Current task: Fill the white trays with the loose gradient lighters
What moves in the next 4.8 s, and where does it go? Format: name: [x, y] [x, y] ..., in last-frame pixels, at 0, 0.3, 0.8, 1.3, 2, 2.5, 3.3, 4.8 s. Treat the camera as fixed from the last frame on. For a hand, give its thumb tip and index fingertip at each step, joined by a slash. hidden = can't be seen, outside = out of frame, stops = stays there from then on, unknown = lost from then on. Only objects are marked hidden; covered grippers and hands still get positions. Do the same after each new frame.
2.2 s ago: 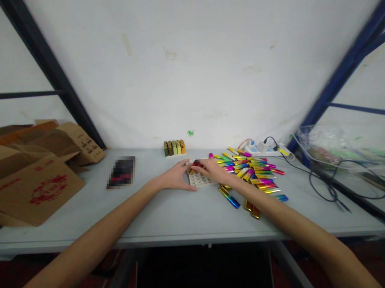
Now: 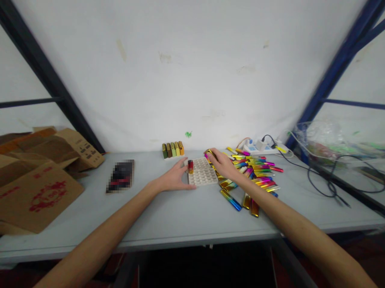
white slotted tray: [199, 163] [198, 163] [194, 157] stops
green-gold gradient lighter: [211, 154] [211, 154] [212, 155] [213, 156] [213, 160] [213, 160] [207, 159] [212, 162]
right hand: [207, 154]/[206, 157] [208, 155]/[207, 158] [207, 155]/[207, 158] [206, 156]/[208, 162] [210, 152]/[215, 165] [204, 157]/[213, 168] [202, 162]/[204, 162] [209, 154]/[214, 167]

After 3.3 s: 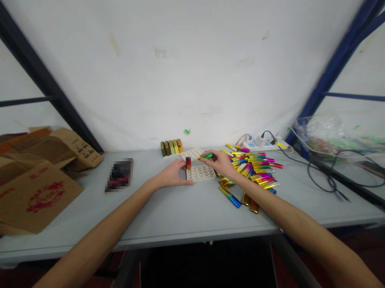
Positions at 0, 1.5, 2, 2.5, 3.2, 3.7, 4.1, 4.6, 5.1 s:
green-gold gradient lighter: [206, 156] [210, 160] [202, 157] [194, 166] [191, 164] stops
right hand: [201, 159]/[202, 159] [208, 151]/[213, 165] [200, 158]/[200, 161] [195, 165]/[195, 165] [188, 168]/[193, 166] [211, 157]/[215, 158] [213, 161]/[218, 157] [215, 151]/[220, 153] [211, 153]/[211, 154]

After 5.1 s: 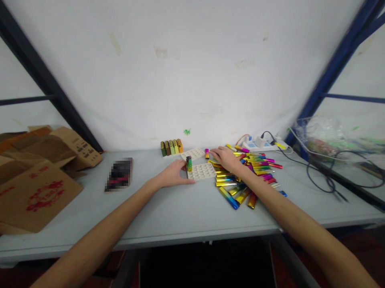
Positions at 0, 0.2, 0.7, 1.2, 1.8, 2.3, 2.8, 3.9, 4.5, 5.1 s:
blue-gold gradient lighter: [214, 154] [213, 156] [212, 154] [210, 153] [214, 156] [213, 157] hidden [195, 166] [190, 167] [190, 167]
right hand: [211, 153]/[211, 154] [209, 157]/[211, 154] [206, 157]/[211, 161] [210, 147]/[212, 160] stops

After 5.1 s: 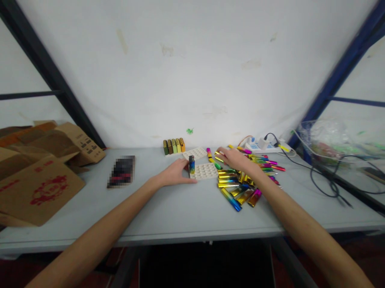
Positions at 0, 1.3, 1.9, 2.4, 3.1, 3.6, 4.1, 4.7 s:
magenta-gold gradient lighter: hidden [216, 158] [212, 156] [200, 165] [193, 169] stops
green-gold gradient lighter: hidden hidden hidden hidden hidden [214, 161] [215, 151] [214, 156]
right hand: [217, 156]/[219, 156] [207, 156]/[216, 164] [205, 157]/[209, 162] [198, 166]/[201, 169] [195, 170]/[196, 171] [212, 163]/[215, 163] [212, 151]/[210, 149] [209, 151]/[210, 161]

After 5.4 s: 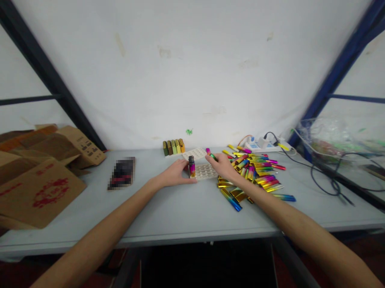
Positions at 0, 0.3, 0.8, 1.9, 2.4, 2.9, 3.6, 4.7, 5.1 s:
green-gold gradient lighter: [214, 158] [214, 158] [205, 160] [195, 171] stops
magenta-gold gradient lighter: [208, 152] [208, 152] [208, 152] [208, 152] [208, 152] [211, 152] [213, 153] [210, 161] [211, 161]
right hand: [205, 155]/[215, 164] [206, 157]/[213, 165] [201, 161]/[206, 165] [193, 174]/[195, 173] [193, 176]/[199, 177] [210, 159]/[211, 161] [218, 155]/[214, 152] [208, 151]/[211, 166] [208, 155]/[212, 166]

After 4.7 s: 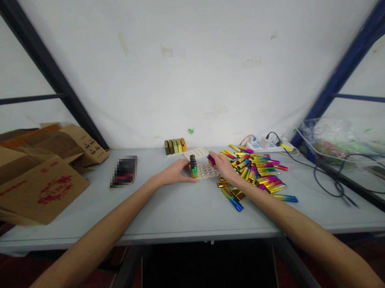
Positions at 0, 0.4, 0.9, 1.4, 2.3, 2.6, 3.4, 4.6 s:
magenta-gold gradient lighter: [212, 160] [212, 160] [211, 160] [206, 161] [200, 164] [197, 160] stops
right hand: [209, 151]/[213, 165] [210, 155]/[213, 165] [208, 150]/[208, 165] [203, 159]/[205, 158] [202, 166]/[200, 161] [207, 160]/[207, 162] [216, 156]/[218, 154] [211, 149]/[212, 162]

